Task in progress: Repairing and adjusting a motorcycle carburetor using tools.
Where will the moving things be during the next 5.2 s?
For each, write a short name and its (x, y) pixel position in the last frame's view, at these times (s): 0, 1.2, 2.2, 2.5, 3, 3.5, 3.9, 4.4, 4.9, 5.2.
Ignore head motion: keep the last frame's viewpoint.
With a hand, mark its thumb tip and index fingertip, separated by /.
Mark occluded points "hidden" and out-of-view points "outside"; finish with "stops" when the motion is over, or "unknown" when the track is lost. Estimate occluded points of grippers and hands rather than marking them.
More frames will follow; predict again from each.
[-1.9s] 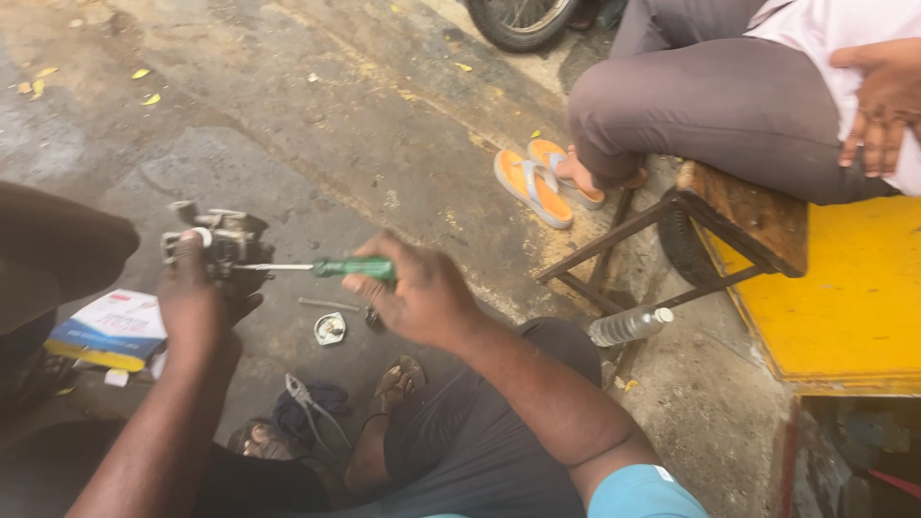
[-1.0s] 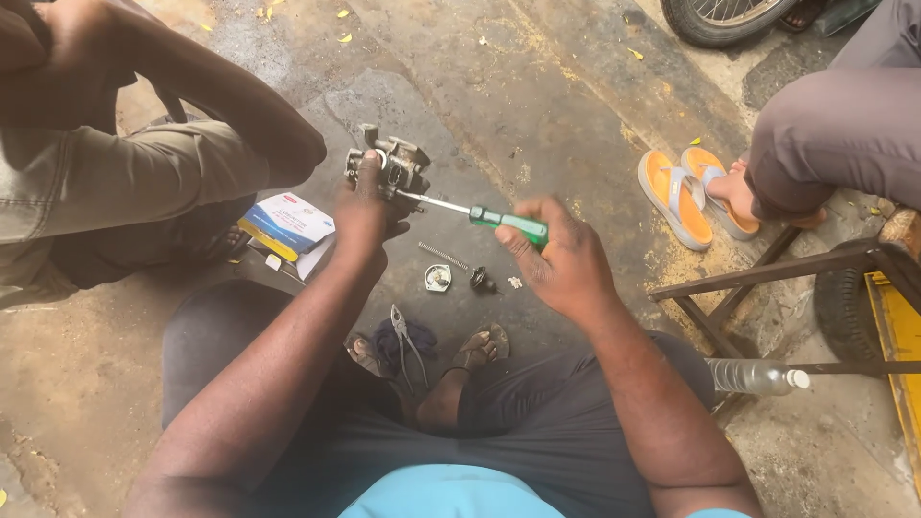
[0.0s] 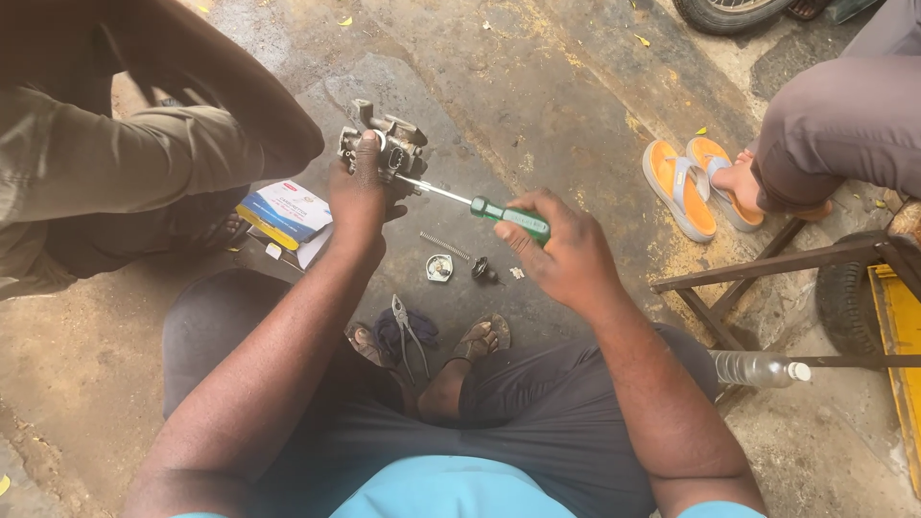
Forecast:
metal carburetor: (384, 148) (391, 145) (391, 157) (402, 161) (408, 160) (402, 165) (404, 170) (408, 168) stops
green-handled screwdriver: (476, 206) (471, 224) (471, 236) (476, 240) (480, 241) (478, 238) (482, 239) (485, 239) (487, 242) (492, 243)
left hand: (370, 133)/(372, 152) (387, 141)/(376, 149) (387, 145)/(382, 162) (395, 149)/(386, 160) (405, 149)/(388, 160) (397, 156)/(386, 168) (399, 157)/(388, 170) (402, 157)/(389, 170) (404, 156)/(398, 173) (406, 158)/(405, 173)
right hand: (501, 224)/(514, 216) (477, 239)/(471, 211) (477, 249)/(467, 223) (482, 241)/(459, 225) (484, 242)/(463, 231) (476, 256)/(478, 228) (492, 256)/(479, 232) stops

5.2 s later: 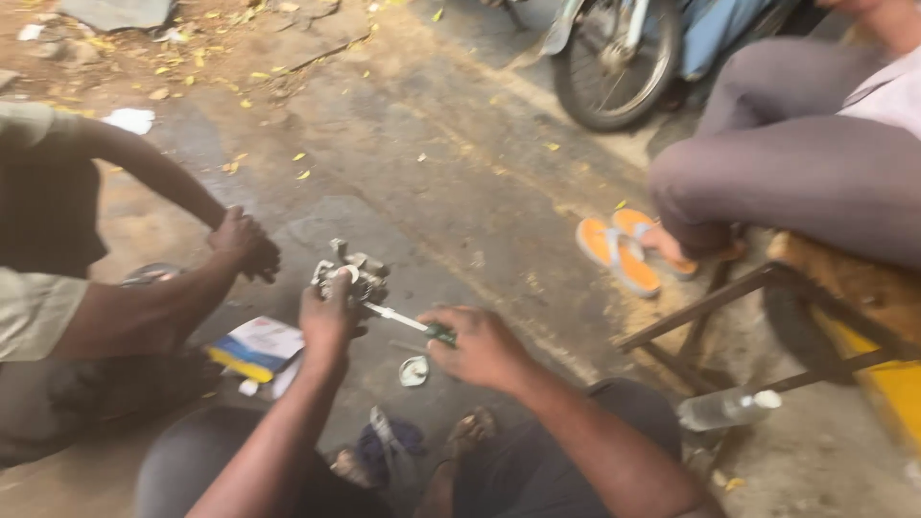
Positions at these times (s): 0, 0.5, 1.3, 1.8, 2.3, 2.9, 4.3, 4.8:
metal carburetor: (353, 278) (325, 273) (329, 276) (330, 282) (326, 284) (330, 285) (341, 276) (345, 275)
green-handled screwdriver: (429, 329) (401, 321) (410, 327) (409, 310) (402, 316) (404, 318) (400, 313) (410, 309)
left hand: (343, 270)/(346, 282) (323, 272)/(306, 270) (319, 269)/(315, 279) (313, 273)/(327, 282) (307, 275)/(331, 283) (311, 276)/(334, 285) (321, 269)/(343, 280) (324, 268)/(350, 279)
right hand: (427, 345)/(417, 319) (413, 344)/(408, 322) (423, 342)/(412, 322) (426, 325)/(424, 310) (415, 333)/(426, 319) (416, 339)/(422, 323) (417, 332)/(425, 316) (431, 319)/(445, 300)

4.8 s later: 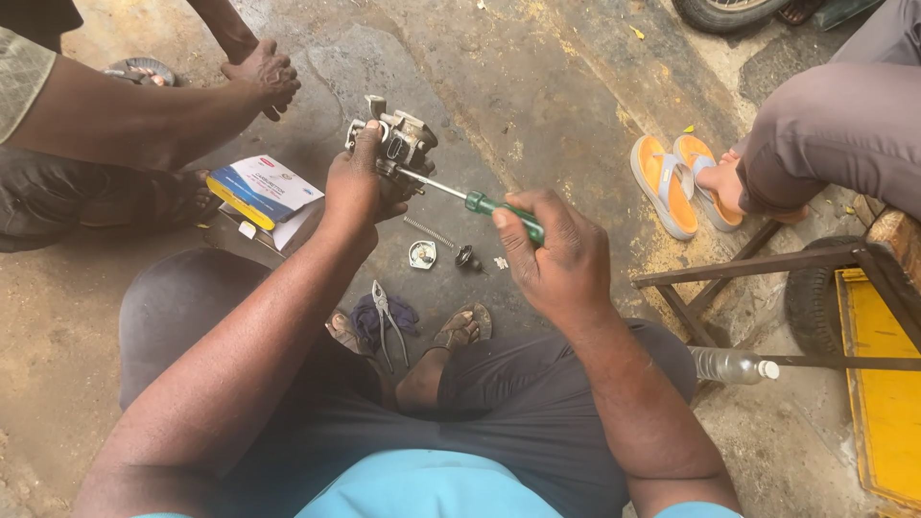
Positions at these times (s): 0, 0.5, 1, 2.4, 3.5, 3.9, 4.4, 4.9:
right hand: (494, 218)/(514, 199) (484, 228)/(507, 201) (497, 216)/(528, 179) (503, 209)/(535, 162) (500, 214)/(529, 204) (499, 212)/(529, 188) (503, 210)/(527, 189) (500, 213)/(526, 202)

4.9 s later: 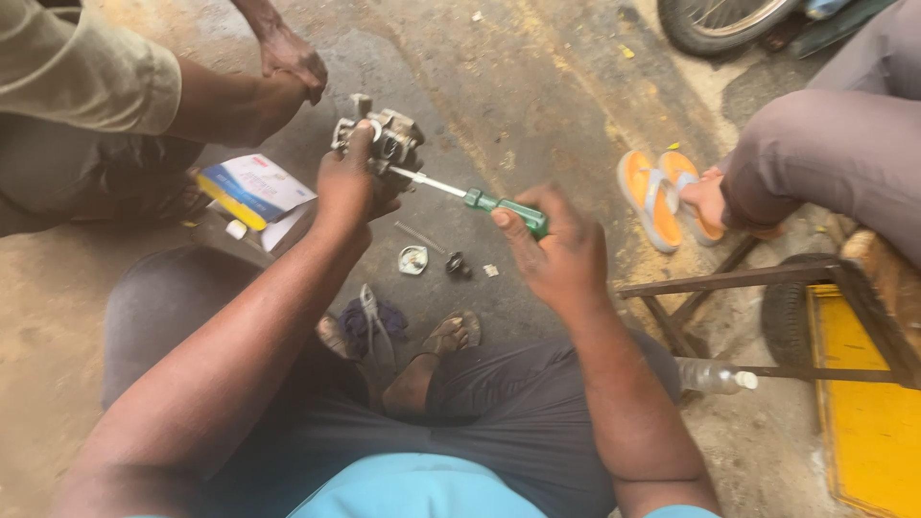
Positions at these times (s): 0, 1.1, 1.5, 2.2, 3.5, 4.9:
metal carburetor: (378, 140) (374, 142) (369, 147) (364, 150) (357, 134) (365, 140)
green-handled screwdriver: (472, 197) (465, 198) (460, 210) (462, 209) (437, 230) (441, 240)
left hand: (365, 126)/(379, 145) (358, 126)/(376, 147) (354, 138)/(374, 145) (345, 134)/(363, 147) (355, 129)/(334, 125) (364, 134)/(333, 122)
right hand: (495, 217)/(519, 208) (490, 220)/(516, 197) (473, 237)/(498, 216) (477, 235)/(499, 225) (441, 239)/(437, 237) (445, 241)/(447, 243)

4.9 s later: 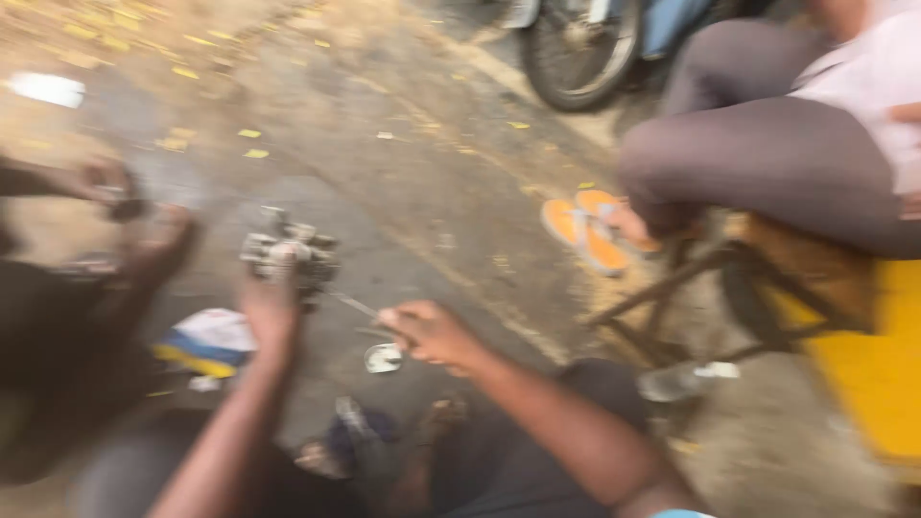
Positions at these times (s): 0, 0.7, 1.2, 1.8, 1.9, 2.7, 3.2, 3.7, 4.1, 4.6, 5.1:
metal carburetor: (289, 252) (283, 254) (279, 252) (281, 252) (281, 253) (282, 255) (304, 240) stops
green-handled screwdriver: (381, 317) (372, 317) (373, 312) (371, 317) (372, 316) (371, 316) (376, 282) (364, 282) (361, 287) (371, 280) (376, 276)
left hand: (284, 248)/(256, 246) (276, 247)/(258, 252) (272, 246)/(256, 251) (277, 246)/(256, 251) (275, 247)/(255, 252) (277, 250)/(259, 257) (262, 236)/(296, 242) (265, 234)/(305, 242) (272, 236)/(301, 243) stops
right hand: (383, 316)/(390, 317) (374, 322)/(377, 321) (374, 329)/(386, 314) (374, 321)/(376, 323) (374, 326)/(377, 321) (378, 320)/(377, 326) (407, 301)/(407, 278) (396, 299)/(405, 285) (393, 306)/(394, 291) (396, 295)/(407, 275) (404, 285)/(421, 255)

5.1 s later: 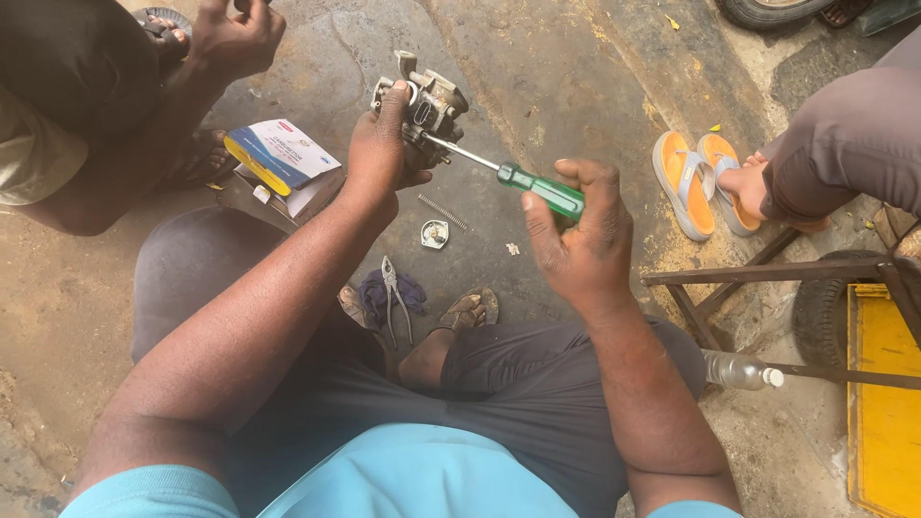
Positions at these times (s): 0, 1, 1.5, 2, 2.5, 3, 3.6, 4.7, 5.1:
metal carburetor: (422, 107) (412, 124) (415, 129) (414, 125) (417, 127) stops
green-handled screwdriver: (505, 171) (500, 192) (504, 192) (508, 195) (506, 199) stops
left hand: (400, 86)/(416, 112) (392, 108)/(417, 119) (388, 107)/(418, 123) (391, 107)/(423, 120) (393, 108)/(417, 122) (393, 114)/(414, 128) stops
right hand: (531, 194)/(564, 167) (511, 216)/(531, 203) (509, 226)/(519, 208) (514, 224)/(530, 206) (509, 226)/(523, 215) (507, 222)/(523, 209) (505, 218)/(520, 204) (507, 220)/(522, 208) (512, 229)/(529, 208)

